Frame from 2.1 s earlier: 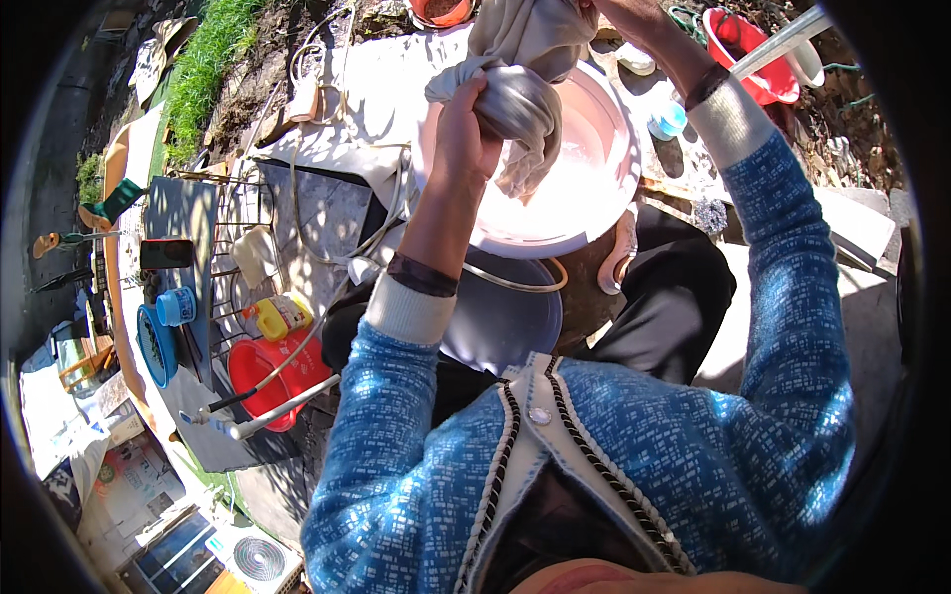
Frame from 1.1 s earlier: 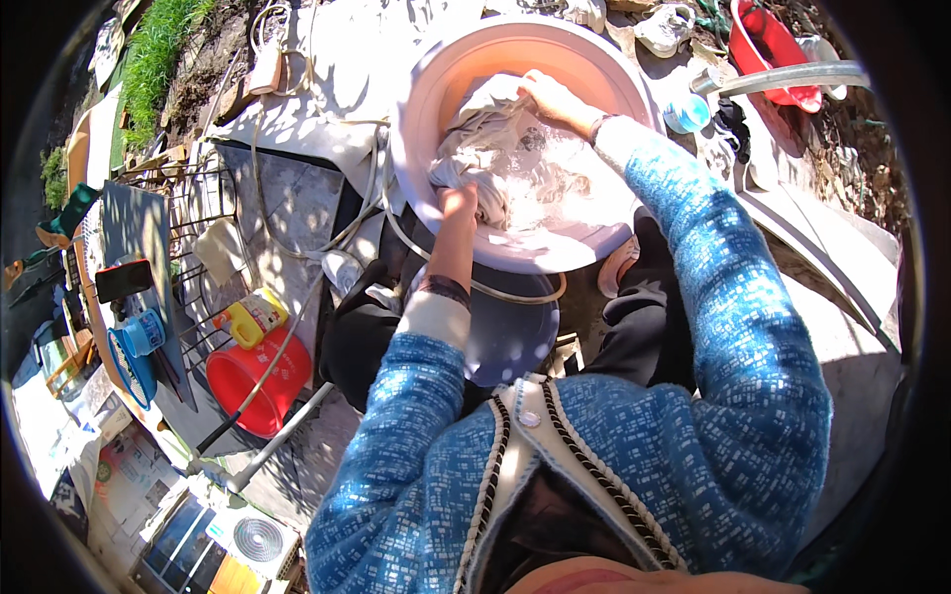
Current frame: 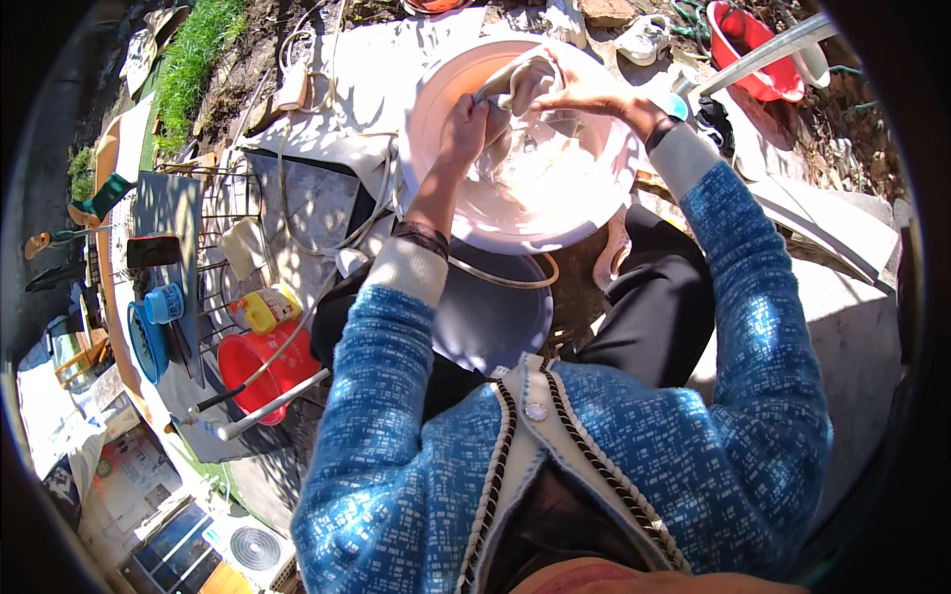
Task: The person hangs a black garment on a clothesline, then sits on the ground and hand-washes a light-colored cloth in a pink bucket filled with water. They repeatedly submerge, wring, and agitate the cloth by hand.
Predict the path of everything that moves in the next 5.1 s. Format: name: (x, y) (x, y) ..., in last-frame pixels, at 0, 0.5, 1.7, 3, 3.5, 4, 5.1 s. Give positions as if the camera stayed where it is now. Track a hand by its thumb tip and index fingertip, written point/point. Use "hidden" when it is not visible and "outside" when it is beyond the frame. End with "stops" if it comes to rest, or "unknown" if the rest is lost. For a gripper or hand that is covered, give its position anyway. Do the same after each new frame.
light beige cloth: (517, 107) (473, 87) (492, 120) (495, 97) (509, 133) (516, 136) (512, 163)
left hand: (485, 105)/(487, 105) outside (478, 166)/(474, 150) (513, 121)/(472, 87) (458, 144)/(437, 123) (501, 95)/(502, 92) (485, 121)/(480, 124)
right hand: (535, 104)/(531, 65) outside unknown

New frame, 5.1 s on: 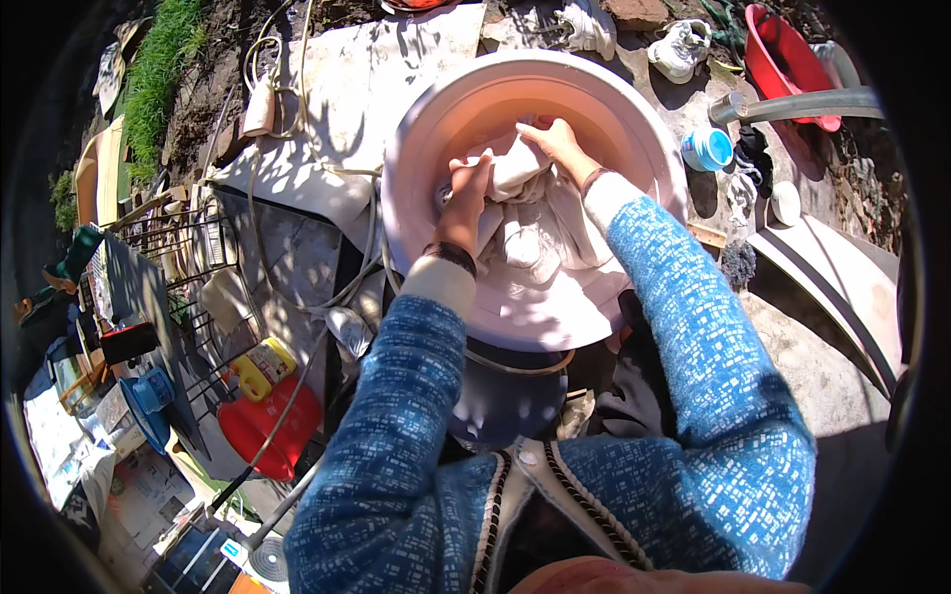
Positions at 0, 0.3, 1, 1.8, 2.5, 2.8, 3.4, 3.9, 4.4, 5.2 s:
light beige cloth: (523, 208) (524, 210) (534, 220) (520, 214) (532, 207) (535, 223) (543, 209) (541, 206) (527, 208) (527, 211)
left hand: (489, 156)/(483, 157) (498, 167)/(481, 166) (472, 153)/(498, 151) (474, 137)/(498, 133) (484, 157)/(500, 158) (484, 161)/(515, 153) (479, 167)/(502, 161) (458, 150)/(472, 141) (476, 154)/(480, 162) (484, 162)/(495, 165)
right hand: (520, 132)/(528, 129) (535, 157)/(541, 158) (479, 155)/(483, 163) (480, 157)/(490, 158) (541, 152)/(544, 148) (495, 174)/(508, 168) (471, 187)/(485, 183) (474, 185)/(490, 179) (513, 148)/(525, 135) (524, 160)/(541, 162)

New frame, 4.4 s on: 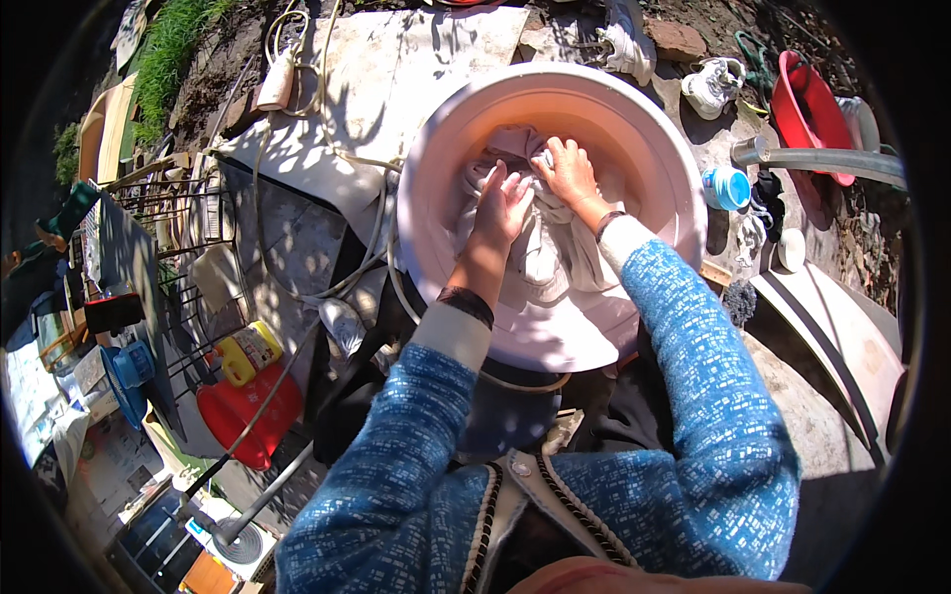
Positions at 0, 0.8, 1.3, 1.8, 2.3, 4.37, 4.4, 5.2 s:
light beige cloth: (542, 223) (541, 226) (542, 228) (551, 229) (554, 228) (564, 198) (567, 198) (539, 230)
left hand: (499, 161)/(499, 169) (506, 170)/(515, 174) (505, 170)/(519, 175) (500, 166)/(526, 168) (526, 171)/(546, 162) (531, 178)/(521, 168) (522, 174)/(513, 164) (499, 176)/(499, 169)
right hand: (537, 161)/(550, 149) (543, 173)/(560, 178) (543, 175)/(560, 179) (536, 169)/(546, 172) (508, 157)/(519, 159) unknown

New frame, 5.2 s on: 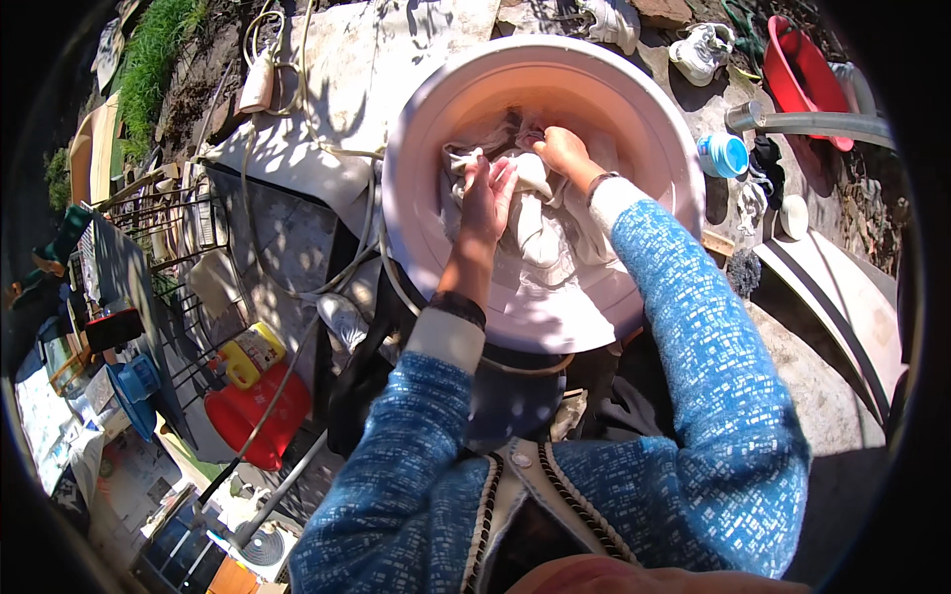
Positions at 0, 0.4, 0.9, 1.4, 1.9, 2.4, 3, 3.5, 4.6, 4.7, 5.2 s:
left hand: (485, 156)/(485, 149) (466, 141)/(499, 131) (463, 145)/(487, 134) (470, 151)/(487, 144) (469, 144)/(494, 138) (459, 148)/(474, 139) (475, 147)/(491, 135) (462, 154)/(480, 146) (462, 158)/(486, 146) (462, 155)/(489, 144) (454, 152)/(475, 140)
right hand: (535, 147)/(545, 144) (477, 179)/(486, 173) (472, 145)/(483, 153) (516, 140)/(526, 145) (469, 145)/(481, 154) (529, 143)/(537, 144) (460, 156)/(472, 163) (523, 143)/(528, 138) (508, 143)/(512, 139) (472, 178)/(484, 171) (471, 152)/(482, 154)

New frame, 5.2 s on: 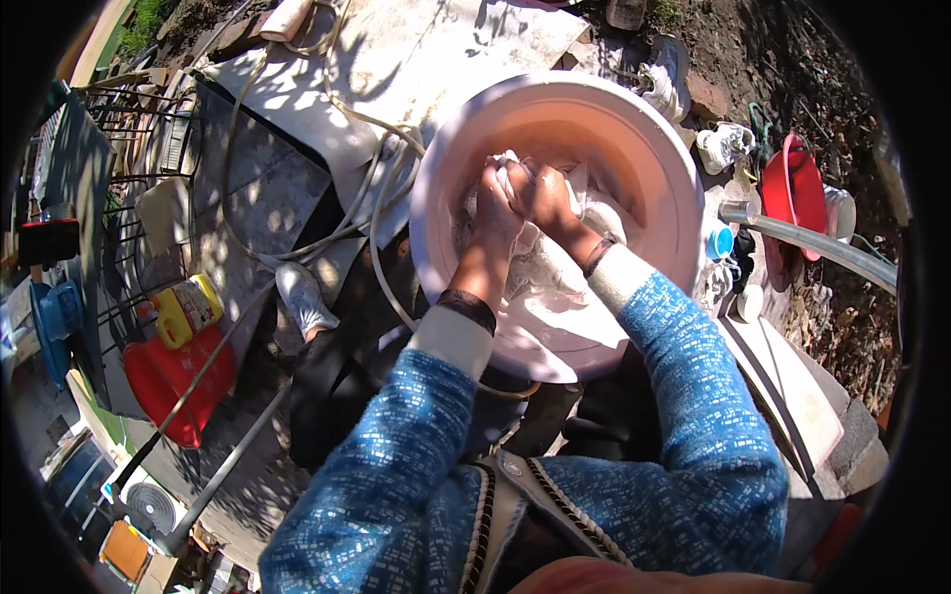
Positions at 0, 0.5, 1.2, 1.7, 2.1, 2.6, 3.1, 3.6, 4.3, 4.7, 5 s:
light beige cloth: (550, 241) (543, 230) (552, 221) (542, 237) (527, 220) (553, 232) (563, 289) (566, 329) (554, 328) (526, 260) (508, 247)
left hand: (490, 158)/(514, 154) (482, 168)/(495, 162) (499, 155)/(522, 149) (483, 164)/(515, 163) (519, 174)/(539, 164) (500, 160)/(523, 156) (571, 248)/(576, 200) (569, 331)/(572, 271) (546, 314)/(529, 237) (493, 295)/(457, 203) (472, 266)/(410, 164)
right hand: (512, 165)/(516, 170) (540, 171)/(542, 158) (509, 186)/(513, 170) (521, 179)/(524, 175) (534, 148)/(537, 154) (573, 152)/(572, 157) (617, 265)/(615, 242) (603, 345)/(602, 286) (610, 243)/(606, 209) (607, 244)/(620, 206) (563, 210)/(558, 154)

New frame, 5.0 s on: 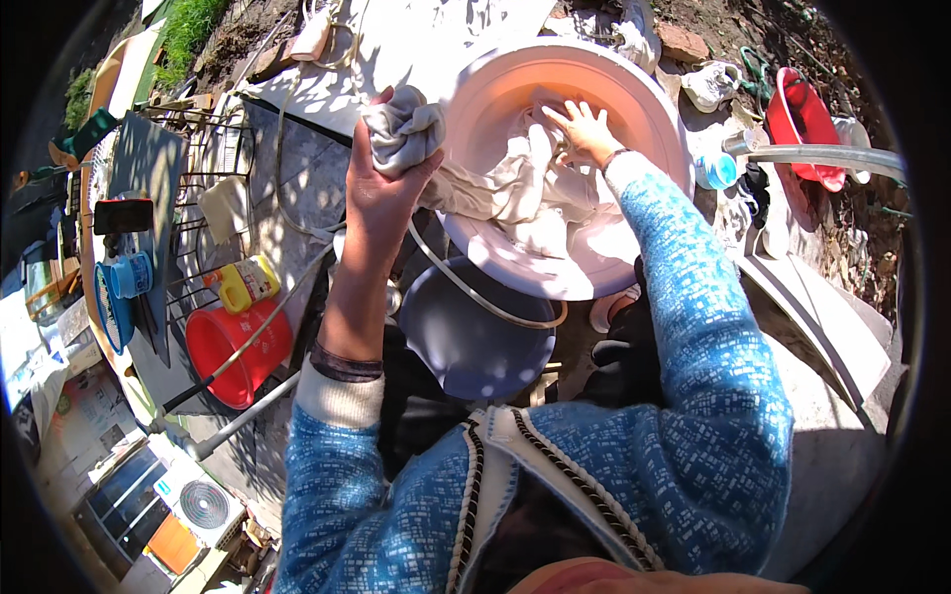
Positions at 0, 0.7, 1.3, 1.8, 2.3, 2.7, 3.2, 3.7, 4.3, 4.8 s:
light beige cloth: (505, 178) (528, 183) (547, 163) (540, 176) (520, 161) (519, 161) (533, 179) (522, 148) (529, 161) (527, 154)
left hand: (443, 153)/(394, 97) (493, 122)/(459, 59) (557, 88)/(554, 49) (520, 146)/(529, 152) (530, 144)/(552, 145) (526, 142)/(541, 142) (537, 149)/(545, 151) (532, 144)/(549, 144) stops
right hand: (567, 160)/(552, 112) (562, 221)/(574, 210) (571, 98)/(550, 46) (594, 154)/(585, 138) (532, 182)/(540, 179) (537, 150)/(545, 155) (594, 159)/(595, 158) (529, 137)/(536, 141) (569, 160)/(574, 164) (542, 142)/(547, 150)

